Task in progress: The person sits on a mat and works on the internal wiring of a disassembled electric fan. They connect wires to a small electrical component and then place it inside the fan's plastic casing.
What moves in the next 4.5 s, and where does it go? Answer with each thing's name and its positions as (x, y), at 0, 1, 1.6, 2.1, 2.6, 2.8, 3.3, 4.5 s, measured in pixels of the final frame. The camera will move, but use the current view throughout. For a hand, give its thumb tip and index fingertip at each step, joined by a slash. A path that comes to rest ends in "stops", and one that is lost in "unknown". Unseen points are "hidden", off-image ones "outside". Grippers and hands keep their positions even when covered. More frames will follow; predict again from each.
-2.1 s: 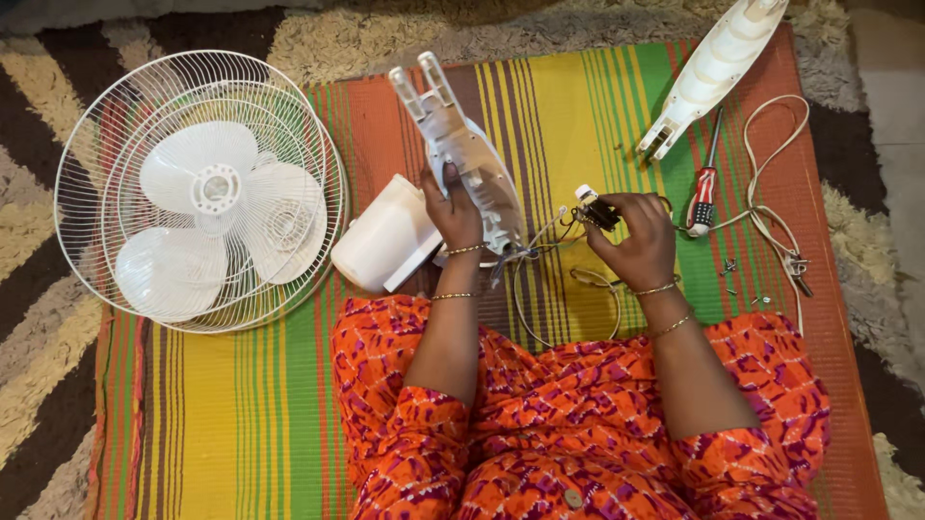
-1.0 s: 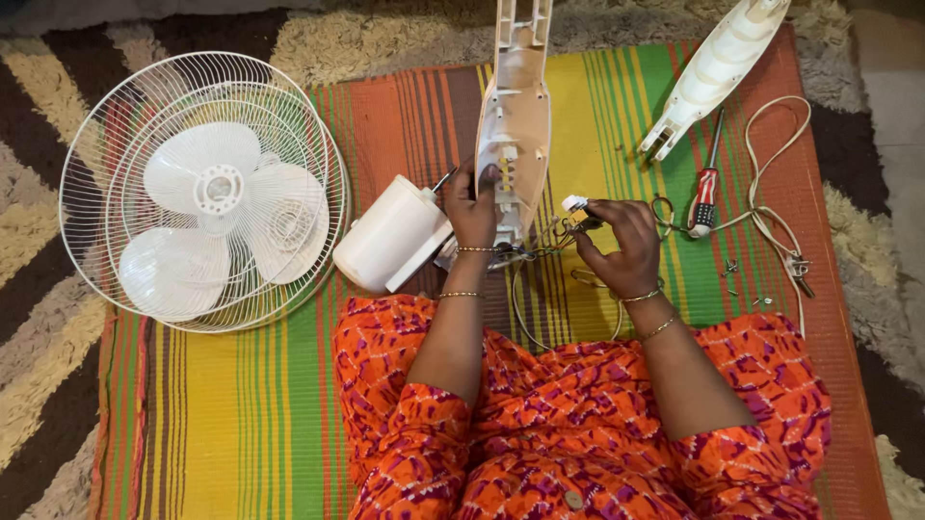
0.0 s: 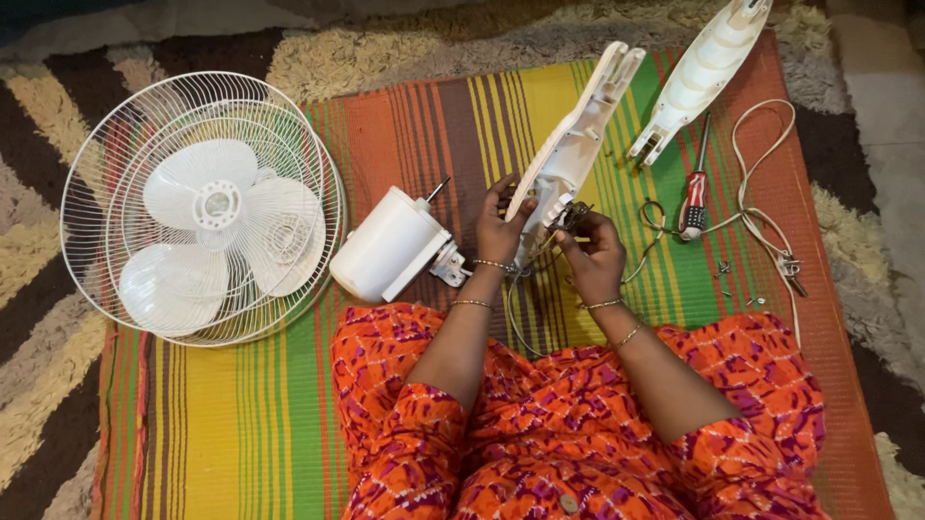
white plastic fan casing half with button holes: (569, 147) (574, 140) (414, 149) (396, 146) (430, 187) (469, 190) (519, 201) (560, 190)
push-button switch with wires: (568, 215) (556, 220) (556, 219) (549, 225) (532, 233) (540, 228) (543, 235) (580, 211)
left hand: (536, 200)/(515, 175) (534, 204)/(528, 185) (438, 182)/(410, 173) (432, 177)/(405, 168) (444, 179)/(439, 170) (482, 185)/(472, 180) (522, 202)/(527, 199) (447, 174)/(444, 176)
right hand: (560, 234)/(578, 215) (546, 237)/(561, 217) (565, 229)/(573, 215) (558, 233)/(562, 215) (548, 248)/(550, 202) (555, 247)/(559, 198) (567, 236)/(560, 220) (593, 214)/(584, 202)

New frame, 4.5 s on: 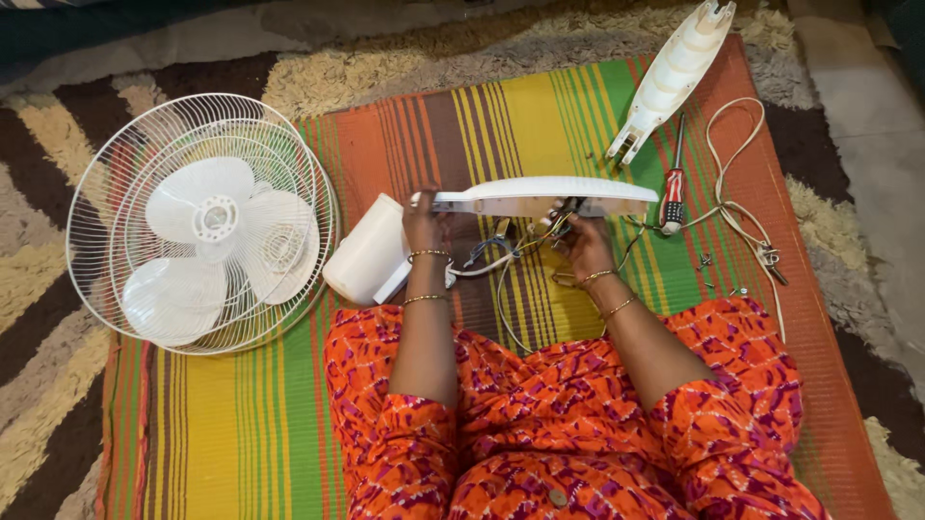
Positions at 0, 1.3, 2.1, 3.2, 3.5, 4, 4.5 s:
white plastic fan casing half with button holes: (538, 195) (573, 215) (564, 210) (572, 211) stops
push-button switch with wires: (561, 215) (574, 227) (580, 214) (569, 227) (566, 226) (567, 227) (572, 231)
left hand: (431, 186)/(428, 188) (496, 233)/(495, 246) (485, 243)/(473, 236) (497, 278)/(496, 279) (484, 281)/(473, 287) (455, 257)/(442, 259) (529, 250)/(539, 246)
right hand: (573, 218)/(564, 207) (578, 220)/(590, 212) (559, 219)/(579, 206) (556, 229)/(570, 218) (554, 231)/(565, 223) (556, 229)/(567, 218) (580, 229)/(594, 228)

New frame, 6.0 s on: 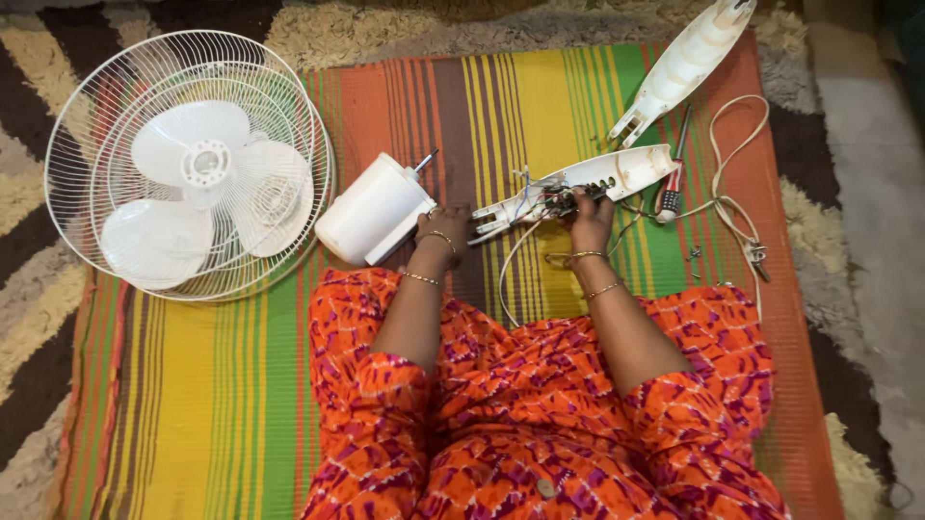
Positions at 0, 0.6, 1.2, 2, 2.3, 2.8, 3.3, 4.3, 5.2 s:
push-button switch with wires: (575, 198) (581, 199) (617, 187) (625, 188) (626, 186) (616, 192) (613, 191) (598, 197) (566, 177)
white fan motor housing: (374, 211) (374, 211) (374, 211) (405, 223) stops
left hand: (456, 254)/(466, 210) (480, 243)/(492, 232) (524, 253)/(519, 252) (502, 235)/(509, 222) (506, 233)/(510, 221) (528, 235)/(526, 225) (513, 249)/(508, 237) (537, 231)/(535, 208) (548, 221)/(542, 180)
right hand: (582, 190)/(589, 186) (589, 188)/(601, 183) (606, 181)/(628, 175) (616, 183)/(635, 177) (617, 181)/(635, 177) (615, 184)/(631, 178) (611, 182)/(620, 183) (593, 199)/(603, 194) (564, 195)/(587, 166)

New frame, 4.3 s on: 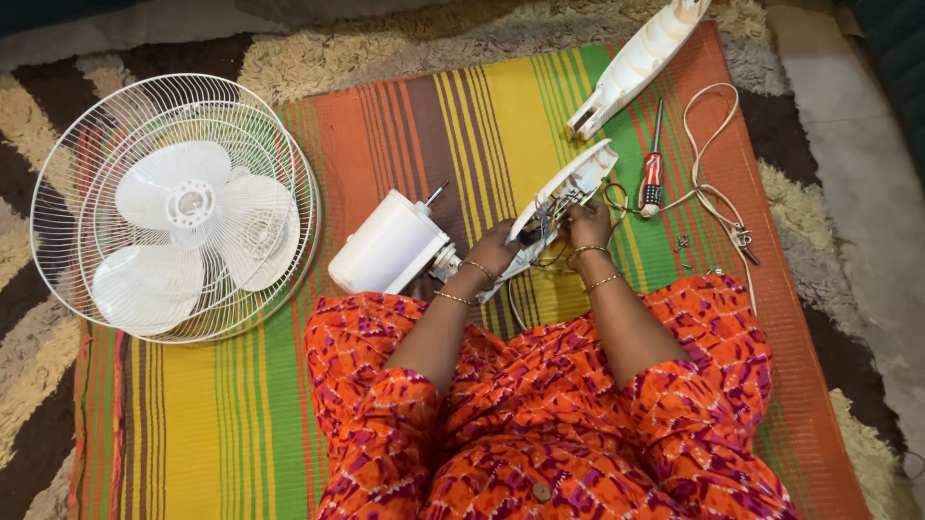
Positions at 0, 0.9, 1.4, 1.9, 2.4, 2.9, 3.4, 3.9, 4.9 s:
push-button switch with wires: (575, 204) (539, 190) (537, 187) (540, 187) (542, 188) (542, 188) (555, 191) (566, 198) (568, 199)
left hand: (518, 243)/(514, 220) (526, 234)/(517, 194) (518, 229)/(516, 203) (523, 227)/(518, 208) (527, 227)/(520, 221) (529, 225)/(527, 229) (529, 224)/(514, 218) (534, 243)/(539, 220) (529, 248)/(512, 220)
right hand: (570, 206)/(580, 200) (539, 207)/(559, 177) (537, 207)/(557, 179) (538, 204)/(561, 181) (539, 206)/(560, 181) (541, 205)/(561, 180) (543, 197)/(569, 186) (553, 201)/(571, 201) (565, 202)/(576, 199)

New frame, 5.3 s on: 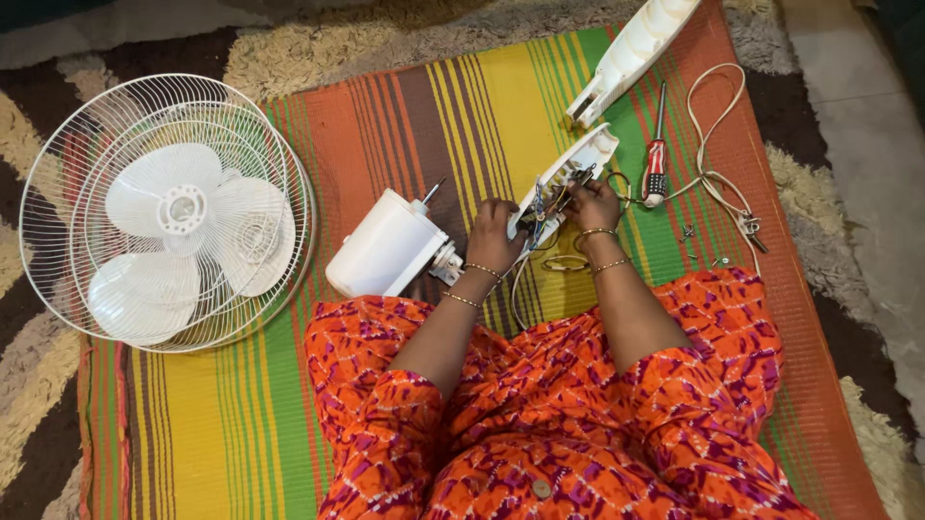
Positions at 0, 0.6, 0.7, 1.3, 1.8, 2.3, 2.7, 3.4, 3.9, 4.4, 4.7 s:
white plastic fan casing half with button holes: (552, 194) (557, 191) (556, 191) (554, 188) (554, 183) (554, 185) (562, 185) (559, 187) (559, 187) (551, 199) (541, 212)
push-button switch with wires: (571, 185) (575, 189) (574, 189) (572, 185) (573, 182) (573, 183) (579, 185) (570, 188) (576, 186) (560, 187) (552, 198)
left hand: (523, 236)/(513, 210) (527, 239)/(530, 211) (525, 237)/(527, 214) (533, 231)/(523, 227) (534, 229)/(520, 229) (531, 220)/(524, 172) (551, 237)/(552, 204) (549, 241)/(527, 188) (544, 240)/(525, 203) (532, 224)/(521, 208) (519, 226)/(515, 218)
right hand: (572, 184)/(578, 185) (581, 186)/(585, 189) (582, 184)/(588, 188) (579, 180)/(585, 184) (574, 183)/(579, 183) (573, 183)/(580, 183) (572, 187)/(583, 187) (568, 186)/(578, 187) (569, 187)/(580, 186) (559, 190)/(568, 192) (552, 197)/(569, 198)

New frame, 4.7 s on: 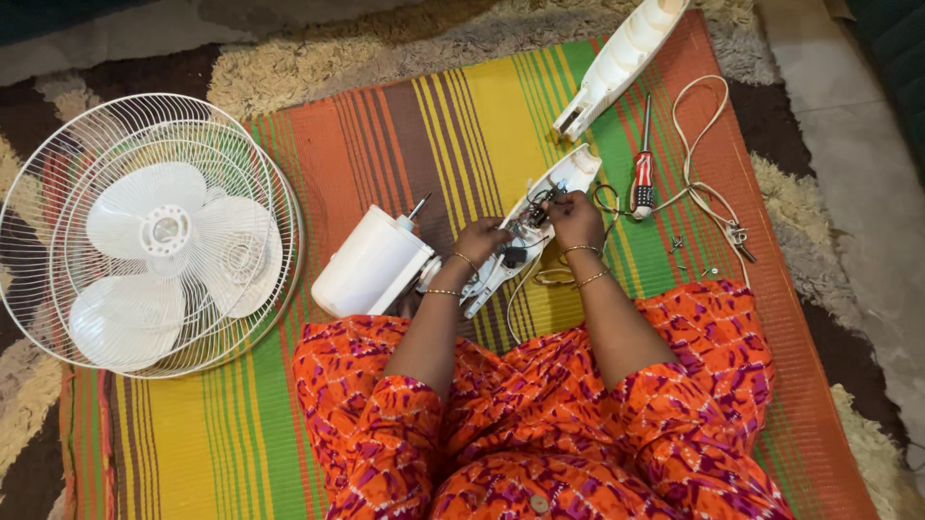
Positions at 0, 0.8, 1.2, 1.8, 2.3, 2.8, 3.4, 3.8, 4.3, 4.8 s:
white plastic fan casing half with button holes: (532, 224) (536, 223) (534, 225) (542, 212) (544, 202) (540, 204) stops
push-button switch with wires: (543, 207) (535, 209) (532, 207) (547, 194) (541, 188) (536, 189) stops
left hand: (511, 236)/(507, 227) (518, 243)/(506, 214) (523, 237)/(505, 211) (529, 222)/(514, 216) (532, 217)/(519, 201) (529, 216)/(519, 193) (525, 214)/(519, 193) (524, 216)/(516, 197) (524, 216)/(509, 194) (526, 215)/(517, 195)
right hand: (544, 206)/(560, 206) (537, 225)/(552, 192) (534, 229)/(547, 190) (569, 188)/(597, 173) (565, 182)/(569, 170) (565, 179)/(563, 172) (566, 177)/(564, 144) (560, 180)/(558, 156) (553, 182)/(556, 158) (557, 180)/(566, 167)

